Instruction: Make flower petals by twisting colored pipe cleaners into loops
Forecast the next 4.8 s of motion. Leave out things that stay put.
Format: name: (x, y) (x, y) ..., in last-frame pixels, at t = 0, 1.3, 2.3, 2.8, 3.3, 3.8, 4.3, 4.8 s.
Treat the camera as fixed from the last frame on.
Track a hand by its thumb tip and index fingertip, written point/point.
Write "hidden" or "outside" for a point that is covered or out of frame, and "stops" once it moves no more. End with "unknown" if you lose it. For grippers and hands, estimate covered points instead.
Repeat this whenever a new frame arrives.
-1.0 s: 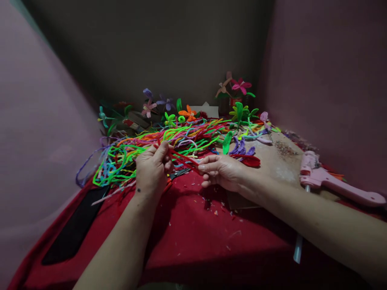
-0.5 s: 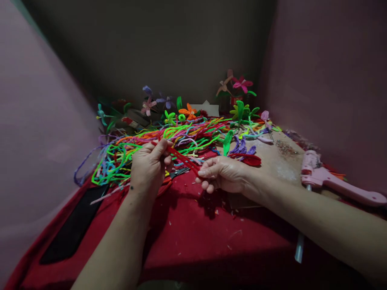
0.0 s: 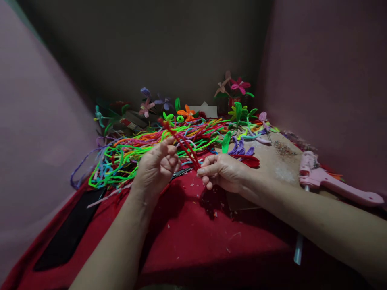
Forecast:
red pipe cleaner: (184, 146) (174, 146) (178, 149) (184, 151) (184, 151) (184, 151) (199, 151) (188, 156)
left hand: (173, 145)/(177, 143) (194, 156)/(194, 159) (192, 156)/(189, 166) (197, 158)/(193, 167) (197, 158)/(194, 164) (197, 159)/(194, 167) (196, 166)/(200, 166) (195, 174)/(192, 179)
right hand: (197, 174)/(204, 170) (196, 167)/(193, 174) (196, 171)/(206, 181) (196, 169)/(197, 175) (196, 170)/(198, 176) (199, 167)/(199, 171) (200, 171)/(203, 174) (199, 174)/(201, 181)

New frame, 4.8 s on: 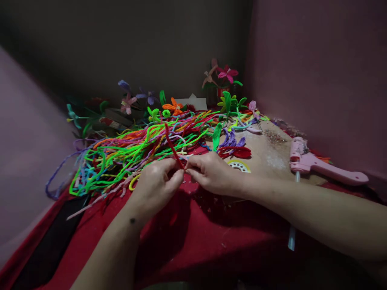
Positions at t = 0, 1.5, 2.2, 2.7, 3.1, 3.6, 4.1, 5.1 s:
red pipe cleaner: (175, 153) (176, 150) (181, 164) (180, 194) (190, 191) (193, 186) (189, 180) (192, 156)
left hand: (184, 171)/(181, 178) (183, 164)/(181, 172) (182, 166)/(178, 177) (183, 164)/(181, 172) (183, 164)/(183, 168) (183, 163)/(184, 171) (182, 161)/(183, 170) (200, 169)/(198, 175)
right hand: (189, 171)/(191, 178) (188, 167)/(192, 175) (185, 171)/(188, 178) (184, 172)/(188, 178) (182, 178)/(186, 180) (184, 179)/(188, 184) (184, 184)/(190, 185) (187, 152)/(190, 158)

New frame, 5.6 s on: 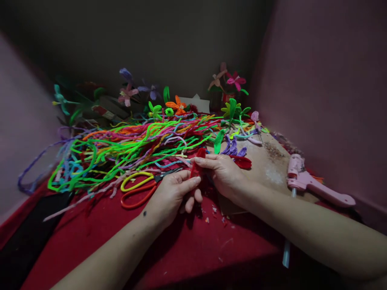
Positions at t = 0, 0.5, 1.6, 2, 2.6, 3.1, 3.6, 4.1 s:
red pipe cleaner: (197, 165) (197, 162) (190, 166) (190, 167) (193, 165) (190, 162) (190, 164) (192, 165)
left hand: (201, 177)/(200, 189) (198, 186)/(195, 191) (194, 176)/(192, 180) (194, 177)/(194, 179) (192, 174)/(192, 179) (186, 176)/(181, 179) (192, 178)/(187, 183) (194, 178)/(192, 185)
right hand: (195, 159)/(199, 166) (195, 162)/(199, 165) (187, 177)/(186, 175) (190, 178)/(183, 176) (190, 166)/(196, 170) (191, 165)/(196, 169) (190, 168)/(195, 175) (191, 170)/(192, 175)

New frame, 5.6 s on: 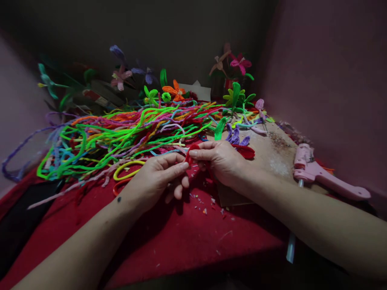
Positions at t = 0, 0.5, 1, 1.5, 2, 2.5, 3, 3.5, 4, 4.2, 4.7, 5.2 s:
red pipe cleaner: (191, 154) (182, 151) (182, 148) (179, 153) (182, 155) (188, 162) (191, 164) (191, 166) (191, 166) (187, 166) (181, 159) (182, 165)
left hand: (191, 165)/(189, 170) (181, 155)/(179, 159) (186, 162)/(182, 169) (183, 165)/(181, 171) (186, 163)/(187, 160) (191, 170)/(193, 172) (191, 174)/(189, 172) (189, 174)/(187, 180) (183, 187)/(181, 196) (182, 174)/(181, 179) (186, 167)/(181, 170) (182, 166)/(178, 171)
right hand: (187, 154)/(191, 157) (185, 163)/(190, 168) (187, 151)/(192, 153) (187, 163)/(184, 168) (185, 164)/(186, 166) (184, 158)/(188, 162) (187, 151)/(193, 156) (185, 155)/(192, 159) (185, 154)/(195, 160) (183, 159)/(189, 162) (182, 162)/(183, 166) (179, 169)/(183, 177)

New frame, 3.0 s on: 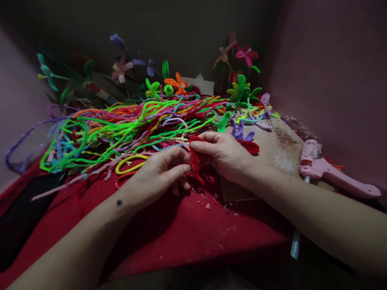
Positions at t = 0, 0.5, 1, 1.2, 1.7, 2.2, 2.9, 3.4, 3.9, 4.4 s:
red pipe cleaner: (194, 158) (194, 160) (194, 160) (190, 160) (184, 152) (185, 158) (184, 167) (184, 163) (186, 159) (192, 149)
left hand: (194, 168)/(191, 166) (192, 168)/(190, 175) (185, 181)/(184, 190) (185, 168)/(183, 173) (189, 161)/(184, 164) (185, 160)/(181, 165) (181, 159)/(180, 164) (186, 159)/(187, 163) (175, 144)/(177, 150) (179, 164)/(183, 170)
right hand: (191, 144)/(196, 150) (188, 148)/(195, 153) (189, 148)/(199, 153) (186, 152)/(192, 156) (185, 155)/(186, 160) (182, 162)/(185, 171) (181, 174)/(189, 182) (178, 171)/(191, 180) (179, 163)/(192, 173) (186, 155)/(197, 165)

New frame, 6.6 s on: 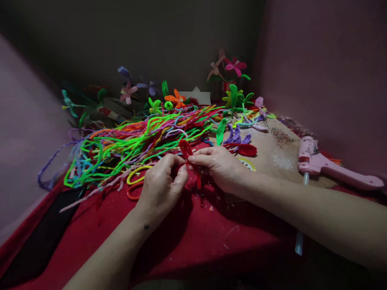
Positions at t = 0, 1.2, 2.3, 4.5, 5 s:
scissors with yellow and orange handles: (139, 180) (139, 180) (139, 180) (162, 182) (161, 182)
left hand: (185, 167)/(185, 168) (185, 166)/(188, 166) (187, 167)/(188, 168) (149, 198)/(150, 198) (148, 193)/(152, 199)
right hand: (187, 160)/(193, 166) (192, 161)/(194, 163) (191, 160)/(194, 163) (194, 158)/(200, 160) (195, 157)/(198, 159)

